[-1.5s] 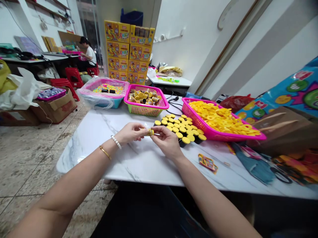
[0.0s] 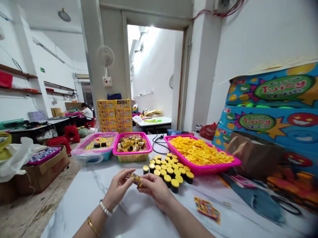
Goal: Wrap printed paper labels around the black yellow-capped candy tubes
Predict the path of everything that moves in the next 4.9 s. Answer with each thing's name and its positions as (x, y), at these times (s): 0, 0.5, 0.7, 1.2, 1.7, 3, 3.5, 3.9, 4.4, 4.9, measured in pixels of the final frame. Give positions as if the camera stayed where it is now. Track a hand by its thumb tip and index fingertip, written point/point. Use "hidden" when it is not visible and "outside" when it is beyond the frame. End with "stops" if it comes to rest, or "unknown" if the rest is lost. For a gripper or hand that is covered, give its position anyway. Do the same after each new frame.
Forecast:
yellow-capped candy tube with printed label: (137, 180) (134, 186) (133, 183) (133, 183) (135, 187) hidden hidden hidden hidden hidden
printed paper label: hidden hidden hidden hidden hidden hidden hidden hidden (165, 202) (154, 185)
left hand: (135, 178)/(136, 172) (136, 180)/(132, 190) (137, 181)/(136, 184) (134, 177)/(133, 184) (135, 177)/(137, 187) (137, 183)/(135, 188) (139, 187)/(137, 192) (145, 200)/(143, 206) (144, 195)/(142, 198) (140, 185)/(140, 189)
right hand: (139, 178)/(140, 180) (135, 191)/(134, 184) (136, 185)/(137, 181) (135, 188)/(135, 176) (137, 187)/(139, 183) (161, 199)/(162, 200) (164, 203)/(165, 193) (155, 205)/(161, 204) (161, 196)/(166, 190) (156, 184)/(157, 177)

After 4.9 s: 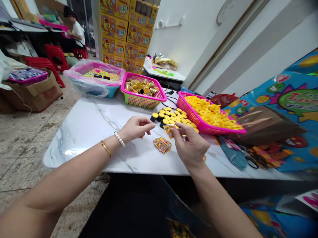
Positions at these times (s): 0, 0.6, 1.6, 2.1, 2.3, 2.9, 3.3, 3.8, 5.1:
black yellow-capped candy tube: hidden hidden hidden (153, 115) (151, 109) (147, 115) (146, 115) (141, 118) hidden
printed paper label: (170, 130) (148, 119) (143, 117) (140, 115) (140, 114) (138, 113) (142, 115) (138, 118) hidden
left hand: (156, 126)/(154, 130) (146, 114)/(142, 123) (145, 115)/(143, 118) (137, 115)/(139, 114) (136, 114)/(138, 112) (135, 112)/(135, 112) (145, 111)/(143, 112) (143, 112)/(143, 119) (146, 112)/(143, 118)
right hand: (174, 129)/(174, 124) (144, 114)/(146, 119) (152, 110)/(149, 116) (152, 117)/(152, 111) (156, 109)/(154, 108) (146, 118)/(151, 114) (144, 121)/(148, 112) (145, 121)/(142, 115) (151, 93)/(151, 90)

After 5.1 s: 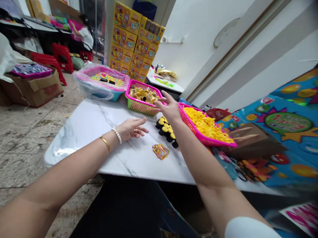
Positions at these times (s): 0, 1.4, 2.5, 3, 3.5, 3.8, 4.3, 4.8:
black yellow-capped candy tube: hidden (156, 134) hidden (158, 124) (155, 124) (156, 124) (153, 126) (155, 128)
printed paper label: hidden (160, 148) (148, 125) (144, 123) (144, 123) (145, 123) (143, 123) (149, 126)
left hand: (148, 119)/(145, 125) (151, 139)/(149, 138) (150, 125)/(147, 127) (143, 122)/(143, 122) (143, 121)/(144, 122) (144, 122)/(145, 122) (142, 119)/(144, 121) (151, 122)/(148, 127)
right hand: (154, 103)/(154, 100) (165, 147)/(163, 149) (155, 123)/(151, 127) (158, 126)/(154, 118) (154, 126)/(154, 121) (154, 128)/(156, 123) (151, 128)/(152, 124) (152, 130)/(155, 128)

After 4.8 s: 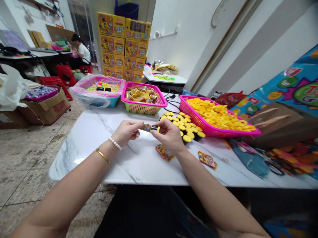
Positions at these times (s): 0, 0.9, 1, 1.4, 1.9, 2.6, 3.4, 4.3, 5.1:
black yellow-capped candy tube: (154, 128) (148, 128) (147, 130) (145, 130) (146, 130) (144, 131) (143, 133) (147, 135) hidden
printed paper label: (147, 127) (142, 128) (143, 130) (142, 130) (144, 130) (142, 131) (141, 133) (146, 133) hidden
left hand: (147, 122)/(146, 128) (147, 126)/(146, 126) (149, 129)/(147, 129) (149, 126)/(146, 131) (148, 124)/(145, 131) (148, 126)/(144, 133) (148, 126)/(144, 137) (150, 124)/(148, 134) (146, 129)/(145, 130)
right hand: (151, 131)/(154, 128) (151, 133)/(151, 125) (150, 133)/(149, 127) (148, 134)/(149, 128) (147, 133)/(149, 128) (147, 133)/(149, 129) (146, 137)/(148, 133) (149, 134)/(151, 131) (158, 94)/(158, 87)

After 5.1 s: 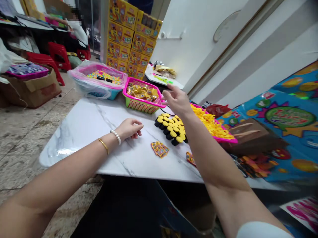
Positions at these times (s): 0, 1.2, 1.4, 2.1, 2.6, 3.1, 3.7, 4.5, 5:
black yellow-capped candy tube: hidden hidden hidden hidden (171, 135) (155, 110) (147, 127) (149, 117) (148, 119)
printed paper label: hidden (146, 129) (147, 128) (144, 122) (141, 120) (140, 117) (142, 124) (139, 119) (138, 118)
left hand: (145, 126)/(144, 126) (148, 122)/(143, 130) (145, 115)/(141, 124) (146, 121)/(140, 124) (141, 121)/(138, 124) (140, 117)/(135, 121) (145, 122)/(143, 123) (137, 117)/(139, 117) (137, 117)/(140, 117)
right hand: (163, 93)/(163, 87) (147, 123)/(148, 129) (150, 122)/(151, 131) (155, 121)/(156, 128) (170, 135)/(173, 134) (161, 107)/(158, 109) (143, 121)/(144, 126) (148, 117)/(150, 116) (148, 117)/(149, 119)

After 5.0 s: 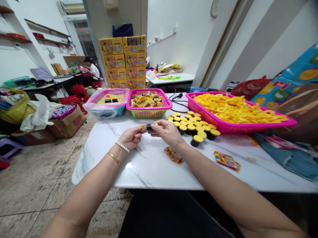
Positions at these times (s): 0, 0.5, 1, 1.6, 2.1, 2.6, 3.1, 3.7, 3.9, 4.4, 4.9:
black yellow-capped candy tube: (151, 127) (154, 124) (144, 130) (146, 129) (146, 131) (147, 132) (147, 135) (146, 135) (145, 137) hidden hidden
printed paper label: (144, 128) (147, 125) (142, 130) (144, 128) (143, 131) (145, 132) (145, 135) (145, 134) (144, 136) hidden hidden
left hand: (142, 127)/(145, 127) (143, 122)/(142, 126) (151, 132)/(149, 131) (150, 132)/(149, 128) (149, 130)/(147, 130) (148, 126)/(147, 133) (145, 123)/(148, 135) (145, 124)/(147, 134) (145, 124)/(145, 137) (146, 125)/(147, 134) (159, 141)/(155, 144)
right hand: (150, 125)/(154, 126) (151, 126)/(155, 124) (149, 134)/(148, 126) (148, 132)/(150, 128) (147, 132)/(149, 129) (149, 132)/(148, 127) (149, 133)/(148, 128) (149, 135)/(152, 133) (146, 139)/(146, 136) (151, 105)/(152, 98) (176, 155)/(178, 157)

